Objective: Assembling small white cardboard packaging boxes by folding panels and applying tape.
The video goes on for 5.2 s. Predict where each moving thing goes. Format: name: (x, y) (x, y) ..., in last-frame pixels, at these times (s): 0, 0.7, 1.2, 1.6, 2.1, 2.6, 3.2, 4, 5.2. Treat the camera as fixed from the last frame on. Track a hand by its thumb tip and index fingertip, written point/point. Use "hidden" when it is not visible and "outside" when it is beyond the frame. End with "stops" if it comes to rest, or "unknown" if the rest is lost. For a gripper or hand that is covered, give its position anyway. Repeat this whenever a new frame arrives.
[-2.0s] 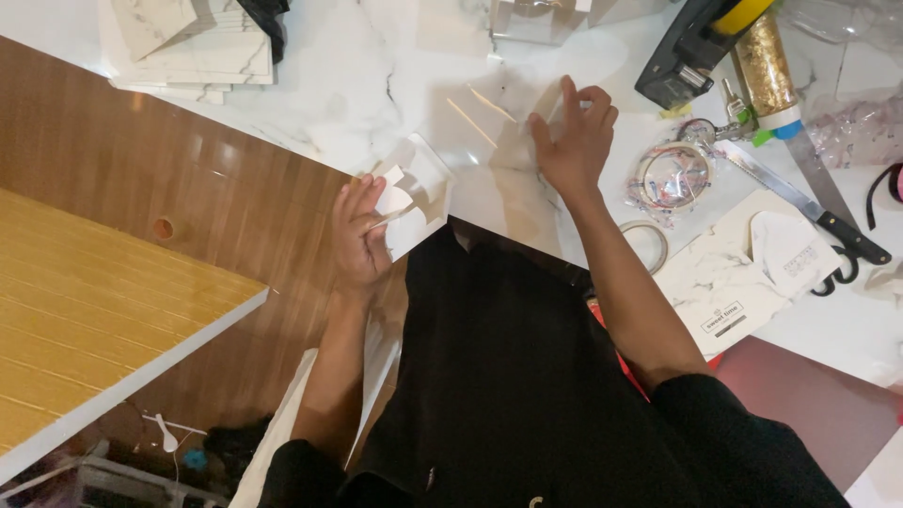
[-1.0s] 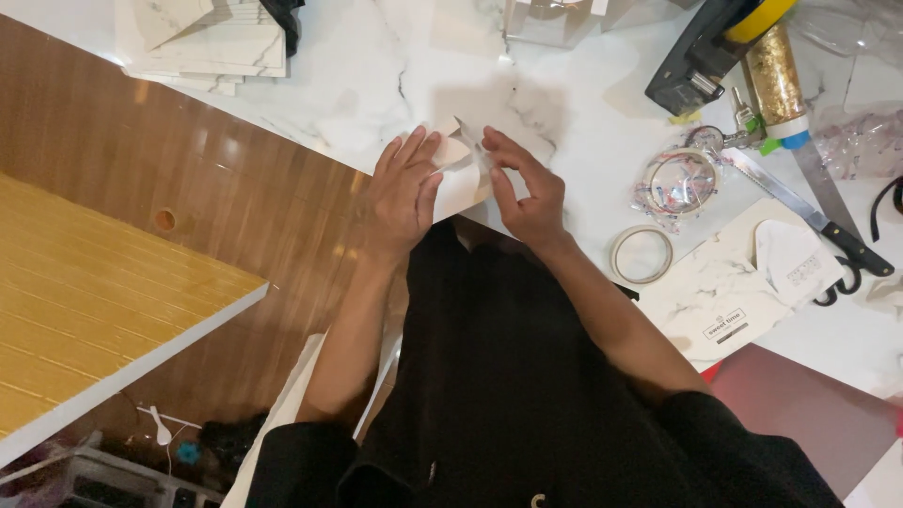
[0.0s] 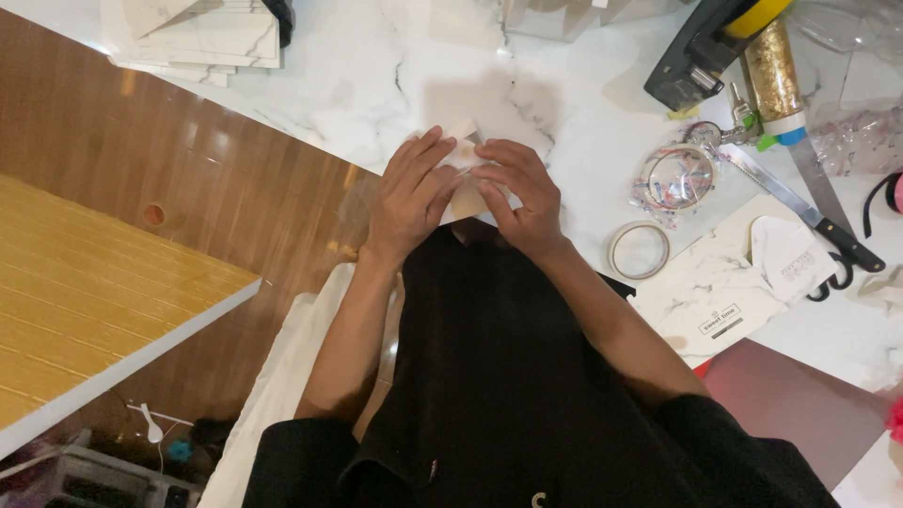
white cardboard box with clear window: (463, 172) (458, 169) (455, 165) (457, 166) (456, 169) (453, 168) (451, 168) (439, 164) (443, 161)
left hand: (458, 175)/(449, 173) (460, 177)/(451, 171) (452, 174)/(453, 162) (438, 174)/(437, 169) (436, 172)/(435, 169) (432, 166)/(430, 165) (430, 168)/(433, 168) (423, 170)/(422, 165) (448, 175)/(427, 168)
right hand: (484, 185)/(475, 169) (475, 172)/(473, 167) (476, 164)/(478, 160) (478, 231)/(522, 91) (469, 230)/(509, 94) (486, 210)/(489, 116) (482, 211)/(485, 125) (479, 209)/(481, 196) (484, 204)/(486, 192)

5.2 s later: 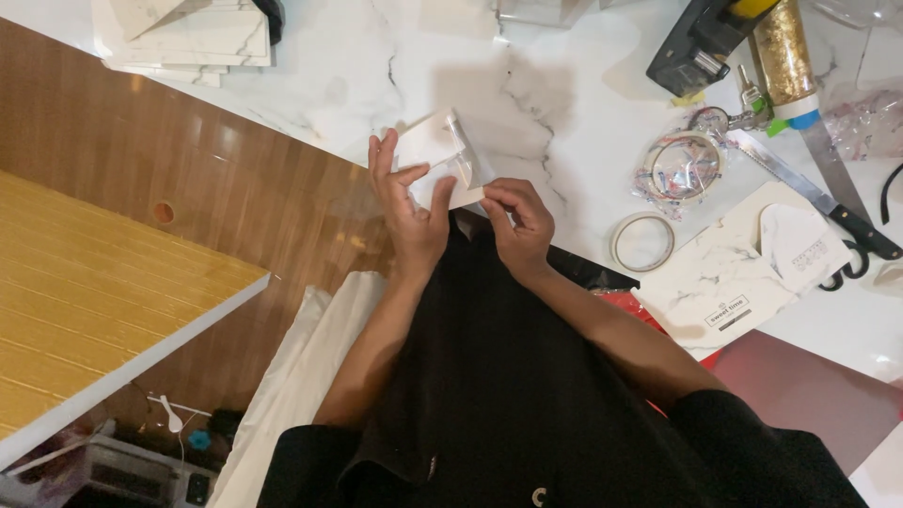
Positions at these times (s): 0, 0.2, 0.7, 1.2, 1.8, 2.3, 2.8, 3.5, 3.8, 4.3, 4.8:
left hand: (447, 175)/(425, 168) (428, 171)/(429, 171) (420, 165)/(421, 169) (420, 166)/(424, 174) (419, 156)/(421, 163) (417, 151)/(420, 160) (417, 152)/(421, 160) (444, 158)/(434, 139) (444, 154)/(447, 151) (444, 149)/(445, 152) (450, 159)/(447, 158)
right hand: (485, 203)/(486, 191) (486, 199)/(488, 189) (482, 199)/(482, 192) (486, 193)/(484, 195) (481, 195)/(491, 152) (484, 184)/(484, 180) (484, 181)/(488, 179) (481, 183)/(479, 165) (476, 186)/(478, 165) (480, 187)/(487, 156) (466, 214)/(469, 91)

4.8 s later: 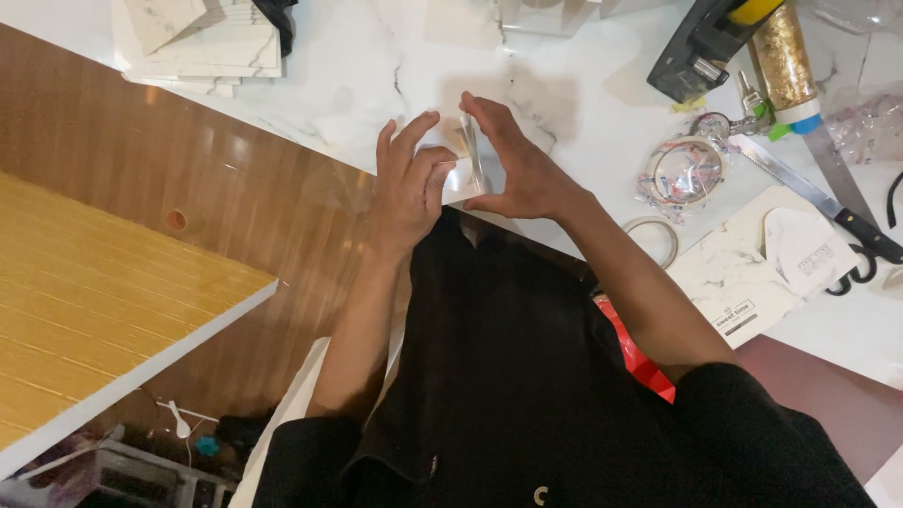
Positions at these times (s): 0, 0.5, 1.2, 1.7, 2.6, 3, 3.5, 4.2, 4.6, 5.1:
left hand: (449, 160)/(445, 160) (445, 164)/(439, 161) (342, 187)/(364, 161) (374, 165)/(375, 137) (432, 180)/(416, 137) (453, 174)/(435, 134) (463, 170)/(460, 161) (457, 167)/(459, 165) stops
right hand: (465, 214)/(466, 93) (460, 205)/(448, 152) (471, 170)/(467, 160) (471, 169)/(468, 162) (468, 169)/(466, 158) (470, 166)/(465, 158) (480, 172)/(466, 162) (489, 154)/(493, 158) (497, 151)/(506, 125) (502, 164)/(486, 143)

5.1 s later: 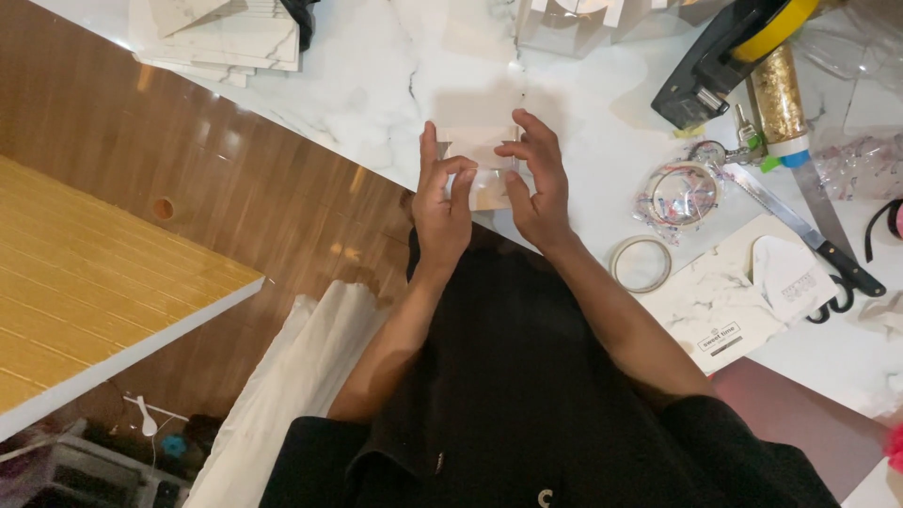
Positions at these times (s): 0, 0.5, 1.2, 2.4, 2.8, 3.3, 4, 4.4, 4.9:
white cardboard box with clear window: (477, 167) (482, 170) (527, 170) (525, 152) (529, 155) (516, 160) (526, 205) (529, 172) (517, 180)
left hand: (470, 169)/(473, 169) (477, 173)/(480, 169) (474, 188)/(476, 166) (470, 195)/(453, 138) (449, 201)/(458, 148) (432, 196)/(429, 145) (462, 182)/(464, 155) (484, 168)/(482, 140) (487, 177)/(481, 156)
right hand: (512, 175)/(499, 153) (514, 172)/(501, 154) (579, 140)/(585, 144) (597, 139)/(595, 147) (608, 167)/(607, 169) (598, 187)/(603, 181) (619, 183)/(625, 176) (564, 168)/(569, 170) (528, 179)/(528, 179)

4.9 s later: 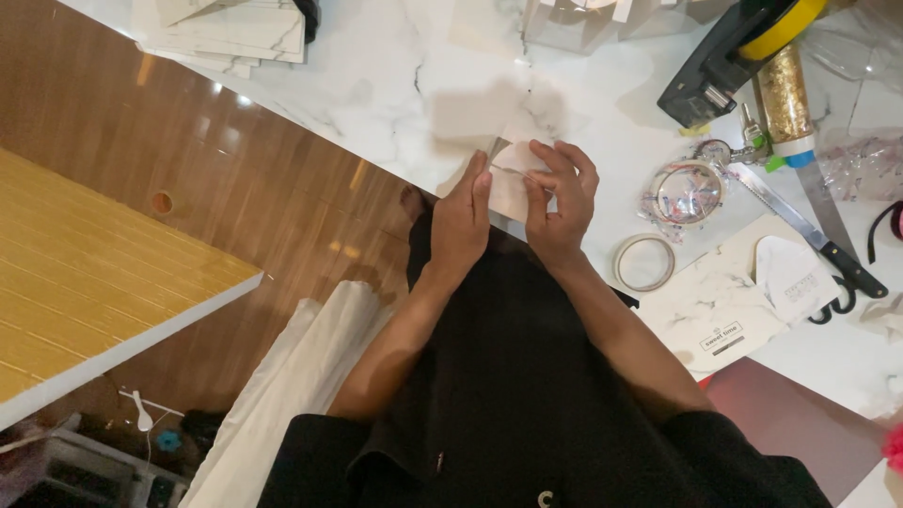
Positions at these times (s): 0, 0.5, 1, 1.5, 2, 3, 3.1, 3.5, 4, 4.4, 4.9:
white cardboard box with clear window: (516, 178) (506, 181) (500, 181) (504, 174) (499, 173) (499, 172) (499, 169) (479, 138) (425, 95) (440, 13) outside
left hand: (487, 175)/(481, 154) (488, 151)/(482, 135) (484, 136)/(475, 117) (479, 167)/(459, 144) (466, 175)/(452, 130) (506, 175)/(505, 175) (494, 153)/(494, 153) (430, 77)/(439, 78) (417, 88)/(412, 75) outside outside
right hand: (528, 177)/(527, 177) (516, 180)/(518, 177) (504, 182)/(511, 183) (517, 174)/(519, 161) (553, 174)/(554, 141) (525, 165)/(536, 154) (531, 165)/(542, 142) (582, 161)/(577, 147) (536, 173)/(527, 168) (624, 87)/(616, 75) outside

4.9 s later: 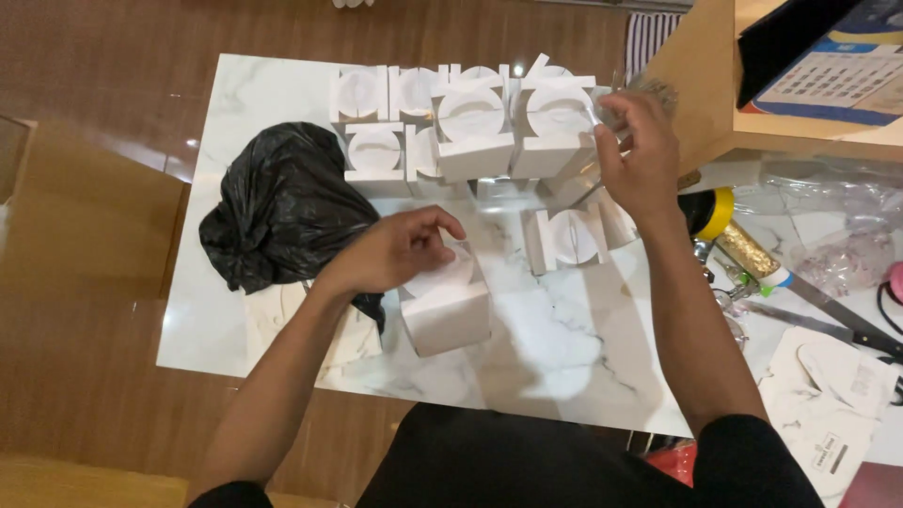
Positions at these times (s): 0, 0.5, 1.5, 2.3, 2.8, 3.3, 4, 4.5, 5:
white cardboard box with clear window: (443, 296) (604, 342) (467, 285) (365, 379) (320, 419) (271, 389) (260, 345) (305, 331) (376, 348)
white cardboard box with clear window: (473, 130) (473, 130) (524, 187) (323, 268) (240, 346) (164, 335) (150, 313) (203, 320) (288, 344)
white cardboard box with clear window: (553, 127) (553, 127) (611, 372) (564, 396) (440, 355) (349, 307) (272, 241) (272, 177) (281, 150)
white cardboard box with clear window: (564, 240) (564, 240) (594, 286) (570, 313) (405, 276) (310, 244) (227, 191) (240, 125) hidden
left hand: (453, 260)/(459, 240) (661, 264)/(665, 267) (513, 191)/(509, 188) (325, 311)/(329, 305) (262, 384)/(265, 383) (219, 372)/(219, 368) (204, 346)/(201, 345) (260, 349)/(259, 349) (352, 380)/(351, 382)

